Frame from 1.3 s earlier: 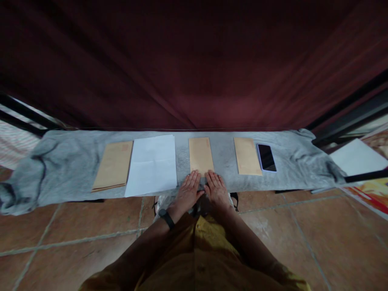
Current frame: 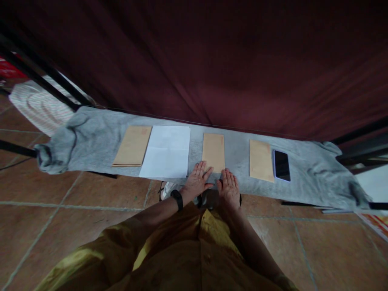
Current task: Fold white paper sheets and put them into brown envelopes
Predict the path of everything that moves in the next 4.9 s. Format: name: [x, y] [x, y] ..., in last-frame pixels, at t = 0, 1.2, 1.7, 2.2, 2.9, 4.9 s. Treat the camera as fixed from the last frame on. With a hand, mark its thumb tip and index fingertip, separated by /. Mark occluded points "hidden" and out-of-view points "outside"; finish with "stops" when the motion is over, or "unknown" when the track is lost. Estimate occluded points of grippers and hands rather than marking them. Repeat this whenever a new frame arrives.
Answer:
brown envelope: [213, 153] [215, 152] [217, 151] [222, 151] [269, 157] [268, 159]
left hand: [212, 186]/[212, 168] [208, 178]/[207, 168] [211, 168]/[208, 165] [216, 167]/[211, 164] [251, 176]/[248, 170] unknown
right hand: [219, 182]/[223, 171] [221, 180]/[219, 171] [223, 176]/[222, 168] [231, 169]/[229, 167] [264, 172]/[265, 178] [265, 175]/[261, 179]

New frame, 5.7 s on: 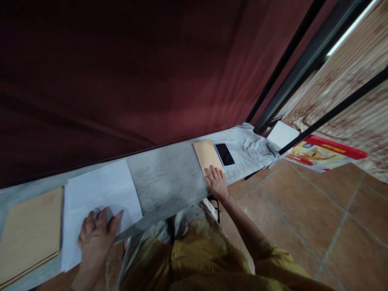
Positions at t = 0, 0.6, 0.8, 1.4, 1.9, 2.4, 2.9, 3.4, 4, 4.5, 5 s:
white paper sheet: [100, 205] [100, 205] [100, 205] [95, 211] [101, 213] [123, 218] [146, 158] [160, 177] [168, 181] stops
left hand: [116, 216]/[106, 210] [95, 233]/[80, 229] [98, 234]/[85, 230] [101, 237]/[90, 231] [72, 239]/[61, 234] [100, 214]/[109, 206] [101, 176]/[112, 166] [140, 205]/[157, 187] [137, 211]/[144, 200] [135, 207]/[141, 194] [156, 202]/[157, 193]
right hand: [207, 179]/[205, 170] [165, 201]/[161, 197] [144, 211]/[141, 208] [137, 212]/[139, 212] [149, 208]/[157, 209] [173, 206]/[172, 198] [175, 148]/[176, 145] [195, 184]/[184, 178] [197, 189]/[186, 183] [199, 193]/[186, 184] [200, 194]/[186, 187]

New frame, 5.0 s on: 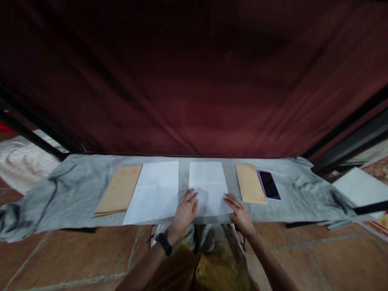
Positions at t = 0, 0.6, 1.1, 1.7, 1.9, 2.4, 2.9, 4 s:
left hand: [196, 202]/[198, 194] [207, 198]/[208, 186] [204, 194]/[200, 183] [211, 213]/[212, 199] [208, 217]/[213, 206] [196, 216]/[208, 208] [202, 195]/[205, 185] [206, 198]/[200, 187]
right hand: [235, 214]/[223, 200] [219, 194]/[214, 184] [214, 192]/[217, 183] [221, 198]/[224, 188] [221, 202]/[223, 191] [220, 203]/[222, 192] [210, 180]/[209, 172] [213, 175]/[216, 167]

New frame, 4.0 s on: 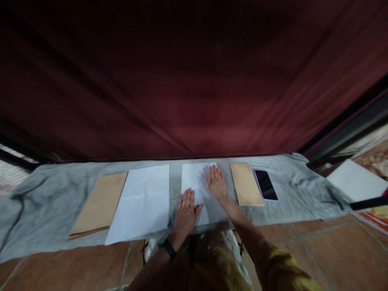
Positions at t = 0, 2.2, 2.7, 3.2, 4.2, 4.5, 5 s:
left hand: [200, 205]/[194, 193] [203, 225]/[196, 204] [202, 224]/[195, 205] [195, 225]/[196, 211] [202, 197]/[197, 186] [197, 201]/[188, 188] [195, 202]/[186, 190]

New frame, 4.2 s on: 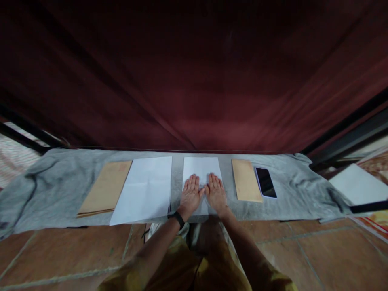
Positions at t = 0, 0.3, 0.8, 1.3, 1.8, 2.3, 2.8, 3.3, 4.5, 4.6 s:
white paper sheet: [203, 183] [204, 183] [204, 184] [204, 184] [203, 184] [204, 184] [201, 194] [200, 198] [201, 193] [202, 190]
left hand: [202, 189]/[198, 178] [197, 192]/[189, 180] [195, 193]/[187, 182] [196, 193]/[189, 181] [199, 219]/[200, 203] [193, 215]/[199, 203] [190, 228]/[201, 220] [176, 236]/[193, 221] [183, 210]/[189, 206] unknown
right hand: [207, 187]/[209, 176] [211, 187]/[218, 176] [218, 199]/[225, 189] [220, 208]/[221, 196] [215, 213]/[218, 199] [219, 216]/[220, 201] [229, 223]/[220, 209] [215, 235]/[209, 215] [218, 210]/[214, 208] [218, 203]/[215, 200]

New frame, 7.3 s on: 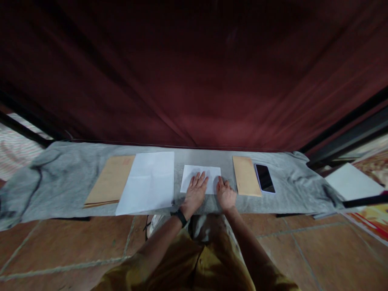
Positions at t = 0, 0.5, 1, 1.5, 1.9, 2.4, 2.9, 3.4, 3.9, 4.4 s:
left hand: [201, 188]/[206, 178] [206, 192]/[204, 180] [202, 190]/[203, 180] [202, 180]/[197, 170] [197, 180]/[190, 170] [194, 180]/[188, 171] [195, 181]/[191, 171] [196, 183]/[188, 174] [199, 195]/[193, 184] [199, 198]/[193, 186]
right hand: [219, 185]/[220, 178] [219, 182]/[219, 176] [204, 182]/[205, 172] [206, 181]/[206, 172] [210, 182]/[215, 172] [218, 185]/[222, 176] [202, 181]/[202, 173] [212, 181]/[213, 171] [213, 177]/[213, 169] [213, 171]/[212, 167]

